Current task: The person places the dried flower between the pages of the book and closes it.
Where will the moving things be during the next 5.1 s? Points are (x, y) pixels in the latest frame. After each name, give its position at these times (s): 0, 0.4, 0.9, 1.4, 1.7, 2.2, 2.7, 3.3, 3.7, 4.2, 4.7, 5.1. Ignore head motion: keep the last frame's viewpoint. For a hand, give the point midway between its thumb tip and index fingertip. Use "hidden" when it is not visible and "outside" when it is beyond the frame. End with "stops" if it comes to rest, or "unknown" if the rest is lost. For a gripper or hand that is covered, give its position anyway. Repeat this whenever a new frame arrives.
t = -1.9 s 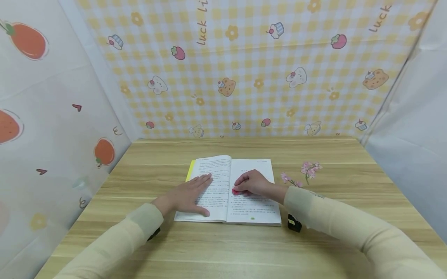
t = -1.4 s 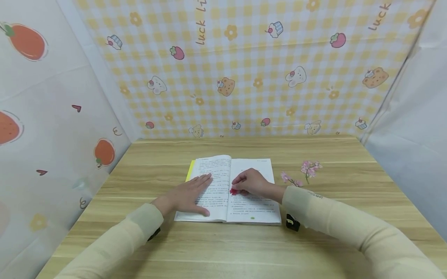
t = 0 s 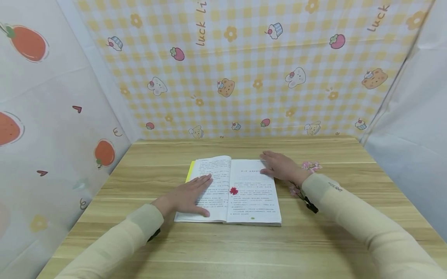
right hand: (259, 164) (261, 164) (261, 164) (261, 159) (266, 158) (265, 162) (243, 176) (225, 196) (220, 201) (218, 205) stops

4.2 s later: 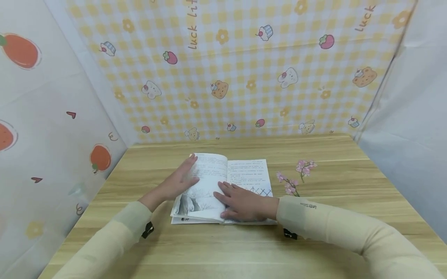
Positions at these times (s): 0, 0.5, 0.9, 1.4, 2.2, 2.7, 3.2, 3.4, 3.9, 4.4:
clustered pink dried flower sprig: (305, 169) (305, 169) (305, 169) (305, 169) (305, 169) (305, 169) (301, 167) (301, 167) (300, 165) (297, 163)
left hand: (195, 168) (208, 193) unknown
right hand: (214, 206) (213, 207) (214, 207) (230, 189) (294, 160) (305, 172) (303, 178) (302, 176) (304, 177) (306, 175)

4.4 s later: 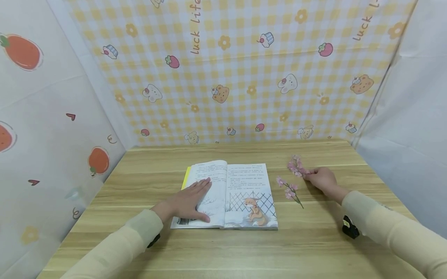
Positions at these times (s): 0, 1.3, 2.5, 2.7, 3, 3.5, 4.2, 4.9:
clustered pink dried flower sprig: (297, 167) (269, 166) (235, 185) stops
right hand: (305, 179) (271, 177) (237, 200) (237, 200) (237, 199) (245, 190) (255, 169) (255, 169)

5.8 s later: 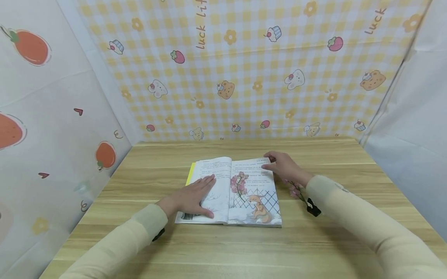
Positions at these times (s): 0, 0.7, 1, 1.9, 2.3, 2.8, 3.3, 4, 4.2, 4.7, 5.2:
left hand: (212, 198) (212, 197) (212, 197) (199, 176) (192, 164) (191, 160) (211, 190) (213, 197) stops
right hand: (261, 161) (272, 165) (257, 175) (226, 193) (220, 198) (217, 201) (215, 205) (221, 200) (231, 192) (272, 176) (297, 180)

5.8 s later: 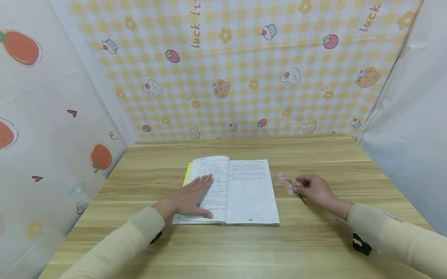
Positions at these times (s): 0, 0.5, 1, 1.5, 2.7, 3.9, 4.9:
slender pink dried flower sprig: (291, 186) (292, 186) (293, 186) (293, 186) (295, 180) (250, 180) (235, 187)
right hand: (293, 186) (293, 188) (296, 188) (296, 188) (300, 179) (253, 178) (236, 186)

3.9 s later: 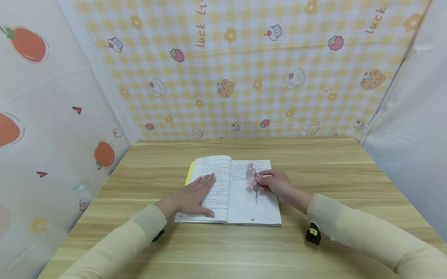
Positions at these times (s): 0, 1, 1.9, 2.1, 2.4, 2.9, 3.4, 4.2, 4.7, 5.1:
book with yellow cover: (229, 191) (229, 191) (229, 191) (229, 191) (229, 191) (229, 191) (230, 190) (231, 189) (237, 188) (248, 189)
slender pink dried flower sprig: (253, 180) (237, 186) stops
right hand: (255, 178) (238, 186) (255, 181) (261, 180) (267, 184) (269, 187) unknown

